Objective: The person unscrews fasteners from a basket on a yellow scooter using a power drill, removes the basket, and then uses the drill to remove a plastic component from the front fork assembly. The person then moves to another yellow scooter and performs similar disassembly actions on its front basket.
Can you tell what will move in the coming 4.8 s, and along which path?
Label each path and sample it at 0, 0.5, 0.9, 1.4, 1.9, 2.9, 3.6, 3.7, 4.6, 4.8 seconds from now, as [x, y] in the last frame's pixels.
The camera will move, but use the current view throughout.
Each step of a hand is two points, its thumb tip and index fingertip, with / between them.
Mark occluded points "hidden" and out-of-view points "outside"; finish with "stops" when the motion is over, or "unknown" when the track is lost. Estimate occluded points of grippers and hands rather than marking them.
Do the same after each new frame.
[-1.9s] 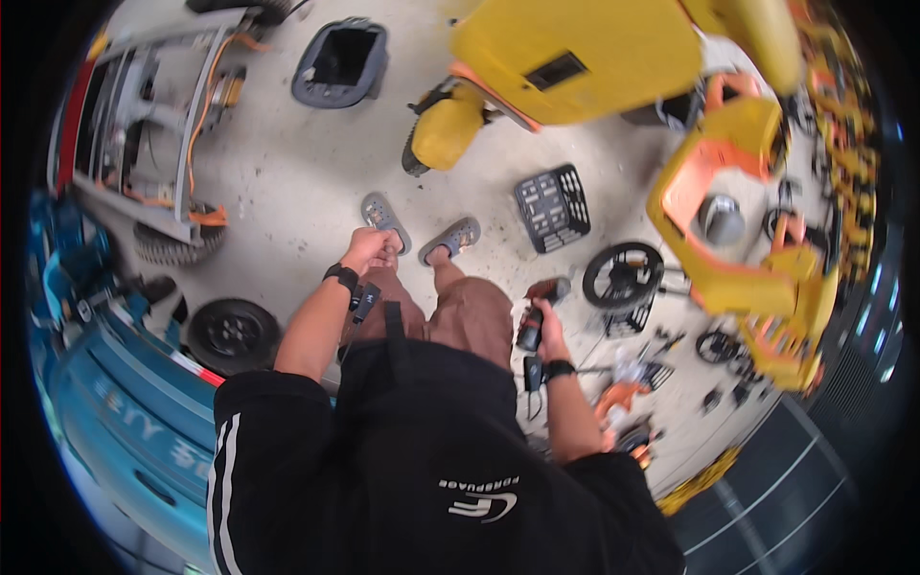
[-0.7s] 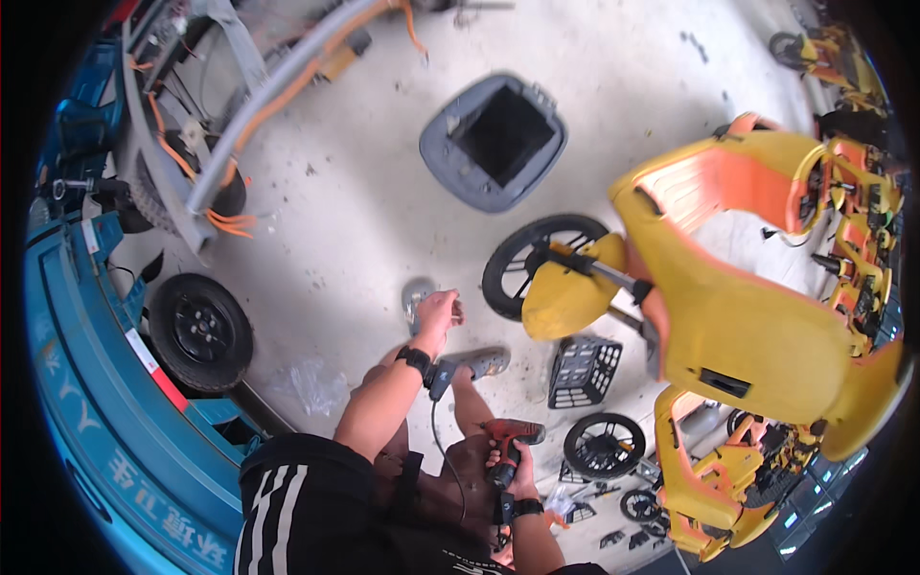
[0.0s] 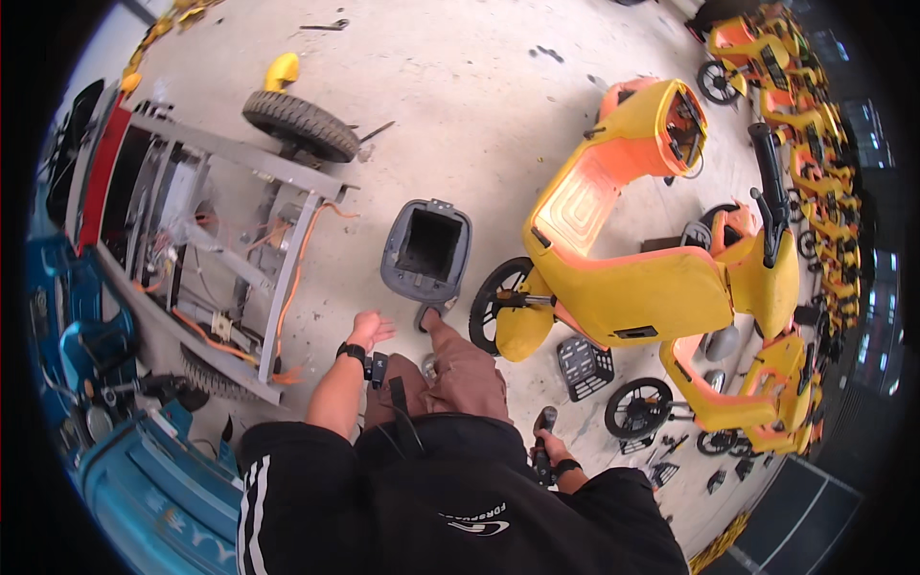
red cordless drill: [543, 431] [520, 457] [498, 427] [492, 393] [470, 337] [487, 280] stops
gray plastic seat bucket: [427, 252] [425, 255] [448, 204] [436, 213] [440, 188] [419, 214] stops
left hand: [386, 307]/[389, 307] [395, 296]/[394, 295] [424, 233]/[424, 235] [411, 234]/[415, 236] [416, 206]/[419, 206] [485, 274]/[481, 267] [485, 272]/[484, 268] [482, 270]/[481, 266] [497, 265]/[491, 261] [498, 265]/[490, 263]
right hand: [539, 427]/[538, 436] [513, 459]/[514, 473] [486, 434]/[491, 447] [477, 408]/[495, 410] [462, 360]/[481, 351] [470, 284]/[492, 296] [469, 287]/[488, 298] [467, 282]/[484, 292] stops

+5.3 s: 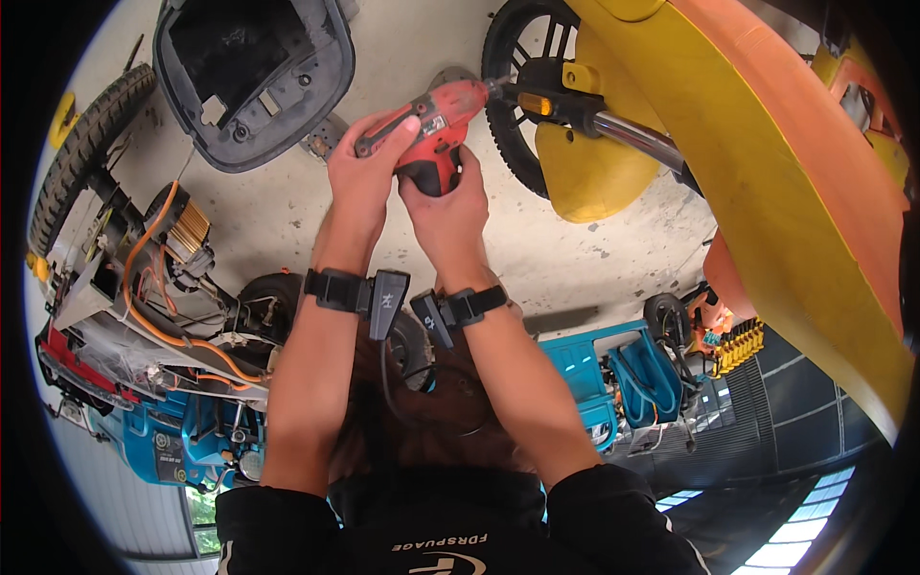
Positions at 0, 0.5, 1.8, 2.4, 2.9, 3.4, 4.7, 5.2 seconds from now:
red cordless drill: [431, 129] [481, 158] [538, 190] [546, 192] [539, 196] [532, 190] [528, 187] [487, 222]
left hand: [417, 123]/[407, 116] [481, 149]/[464, 134] [537, 205]/[522, 178] [550, 213]/[538, 188] [543, 215]/[529, 188] [535, 206]/[516, 179] [537, 204]/[516, 177] [490, 232]/[474, 213]
right hand: [411, 176]/[461, 145] [446, 190]/[497, 177] [514, 230]/[549, 210] [533, 233]/[564, 203] [537, 233]/[562, 198] [525, 229]/[550, 195] [518, 226]/[539, 206] [488, 260]/[510, 224]

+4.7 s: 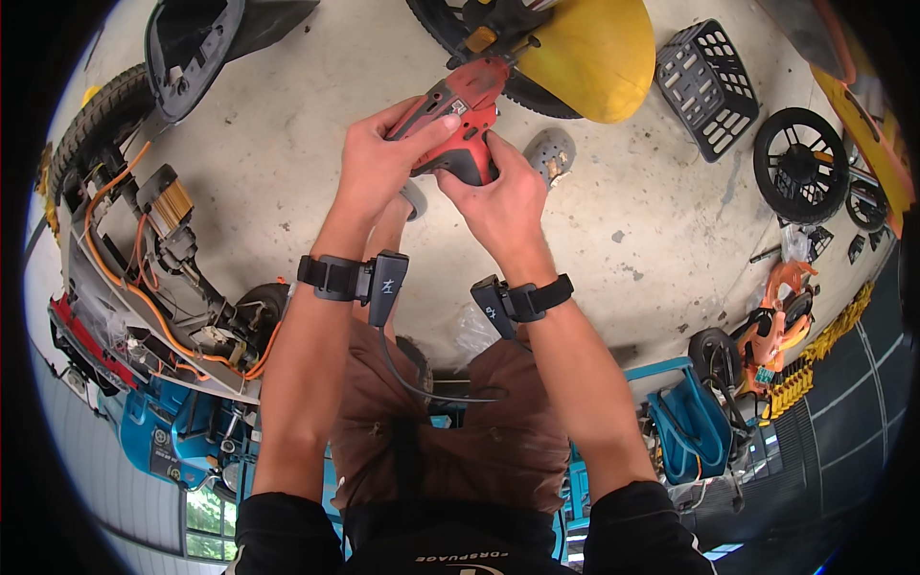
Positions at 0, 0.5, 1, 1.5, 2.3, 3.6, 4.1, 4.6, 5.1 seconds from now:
red cordless drill: [457, 115] [423, 177] [497, 266] [670, 213] [644, 253] [557, 114] [573, 108] [625, 119] [604, 68]
yellow plastic front fender: [592, 57] [592, 57] [592, 57] [592, 57] outside outside outside stops
left hand: [457, 121]/[443, 107] [420, 183]/[410, 170] [494, 276]/[482, 268] [622, 138]/[586, 144] [311, 36]/[349, 51] [284, 21]/[319, 33] [467, 26]/[486, 49] [467, 55]/[470, 41] [468, 86]/[477, 75]
right hand: [454, 172]/[485, 149] [428, 228]/[460, 184] [512, 326]/[529, 269] [656, 248]/[648, 233] [634, 286]/[620, 259] [562, 117]/[533, 122] [578, 119]/[541, 119] [627, 141]/[587, 139] [612, 72]/[567, 64]

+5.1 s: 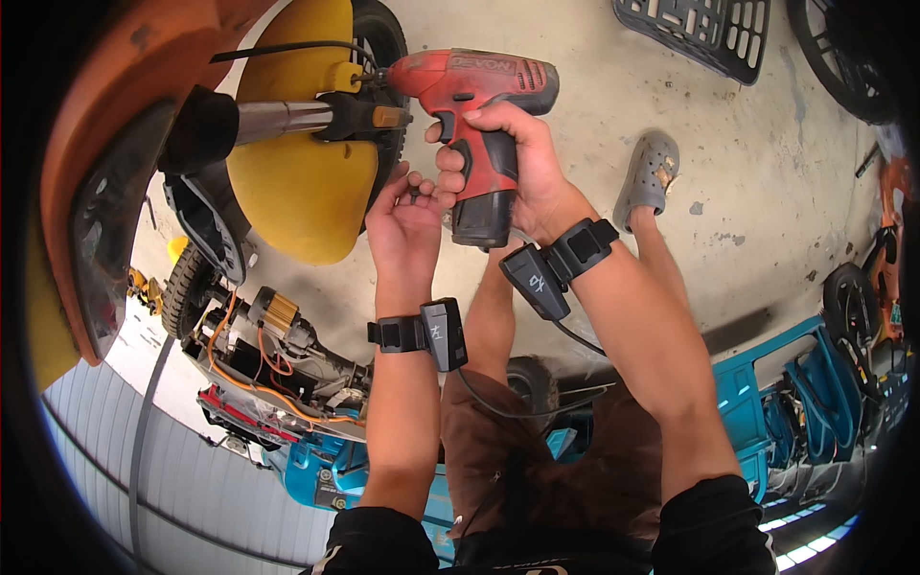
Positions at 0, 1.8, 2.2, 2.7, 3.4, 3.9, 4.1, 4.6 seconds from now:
red cordless drill: [474, 108] [480, 103] [490, 97] [498, 63] [661, 188] [625, 309] [602, 326] [630, 298]
left hand: [404, 183]/[410, 164] [394, 167]/[408, 150] [391, 127]/[425, 113] [357, 84]/[407, 69] [424, 256]/[418, 242] [257, 272]/[267, 263] [383, 213]/[387, 211] [422, 178]/[420, 178]
right hand: [480, 111]/[436, 134] [488, 89]/[448, 118] [492, 84]/[459, 112] [497, 59]/[466, 93] [672, 210]/[642, 225] [640, 324]/[606, 329] [616, 347]/[579, 348] [654, 326]/[611, 327]

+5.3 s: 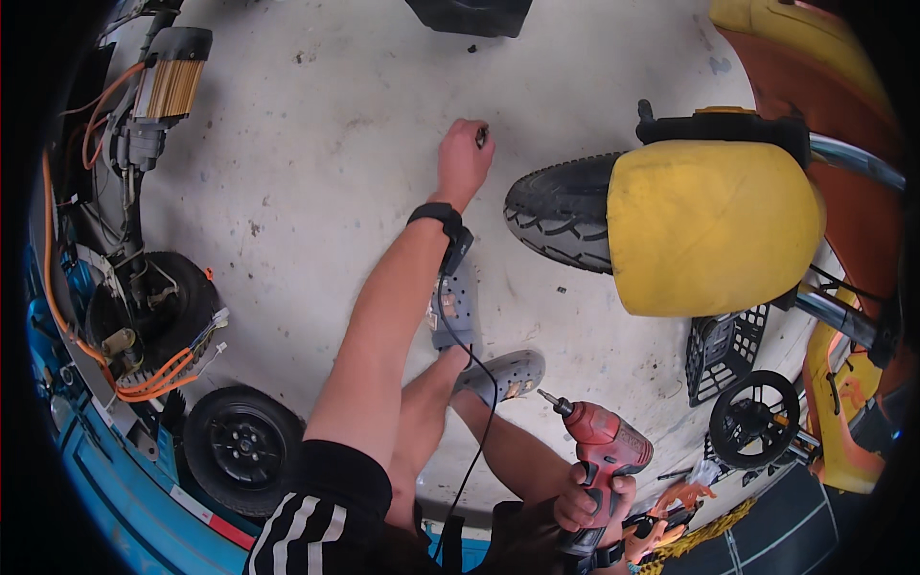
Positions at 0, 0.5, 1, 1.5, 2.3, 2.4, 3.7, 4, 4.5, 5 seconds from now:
red cordless drill: [604, 453] [637, 433] [516, 465] [620, 490] [686, 458] [688, 454] [690, 448] [701, 447] [714, 476] [711, 494]
yellow plastic front fender: [712, 227] [712, 227] [712, 227] [720, 220] [708, 224] [707, 224] [729, 228] [783, 236] [794, 176] [855, 313]
left hand: [494, 142]/[490, 134] [473, 55]/[467, 52] unknown
right hand: [628, 482]/[587, 478] [658, 460]/[632, 453] [531, 482]/[493, 473] [599, 514]/[575, 483] [679, 476]/[652, 462] [682, 475]/[655, 461] [696, 462]/[664, 449] [704, 463]/[671, 447] [723, 487]/[694, 471] [716, 504]/[692, 485]

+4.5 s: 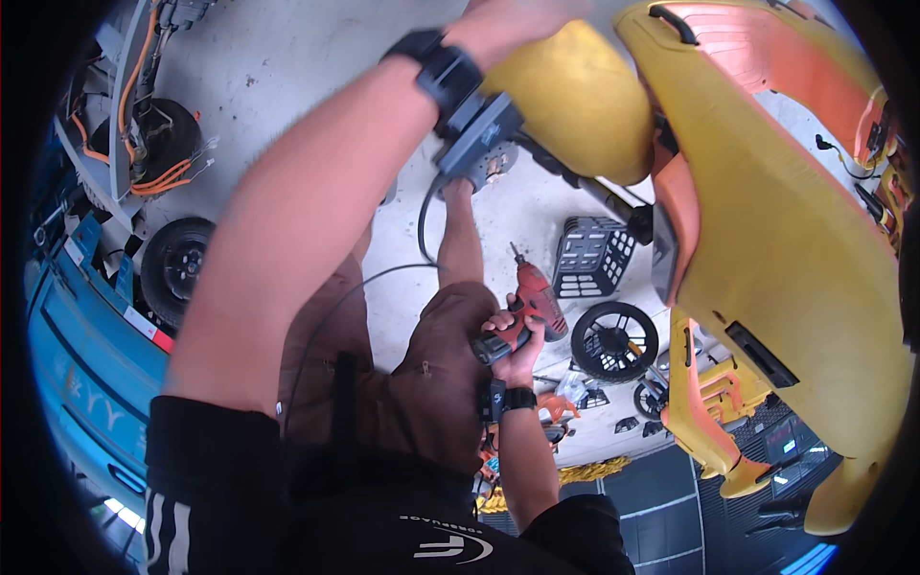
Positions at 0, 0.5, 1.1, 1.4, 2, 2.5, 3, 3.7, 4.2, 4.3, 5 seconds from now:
red cordless drill: [529, 308] [527, 325] [504, 341] [503, 335] [490, 352] [513, 359] [616, 307] [591, 290] [629, 252] [626, 245] [606, 267]
yellow plastic front fender: [575, 101] [584, 171] [570, 146] [590, 155] [565, 186] [569, 191] [552, 202] [558, 231] [578, 235] [580, 235] [576, 255]
left hand: [583, 7]/[531, 3] [567, 140]/[519, 174] [595, 78]/[535, 71] [631, 106]/[561, 92] [530, 172]/[492, 194] [556, 190]/[522, 179] [518, 187]/[505, 184] [542, 256]/[535, 250] [553, 263]/[545, 256] [551, 264]/[543, 257] [543, 290]/[543, 282]
right hand: [534, 318]/[515, 299] [529, 333]/[514, 312] [511, 352]/[493, 328] [510, 348]/[491, 322] [498, 362]/[484, 337] [490, 360]/[495, 337] [579, 316]/[590, 304] [556, 306]/[587, 277] [592, 255]/[596, 253] [586, 246]/[588, 246] [560, 282]/[571, 274]

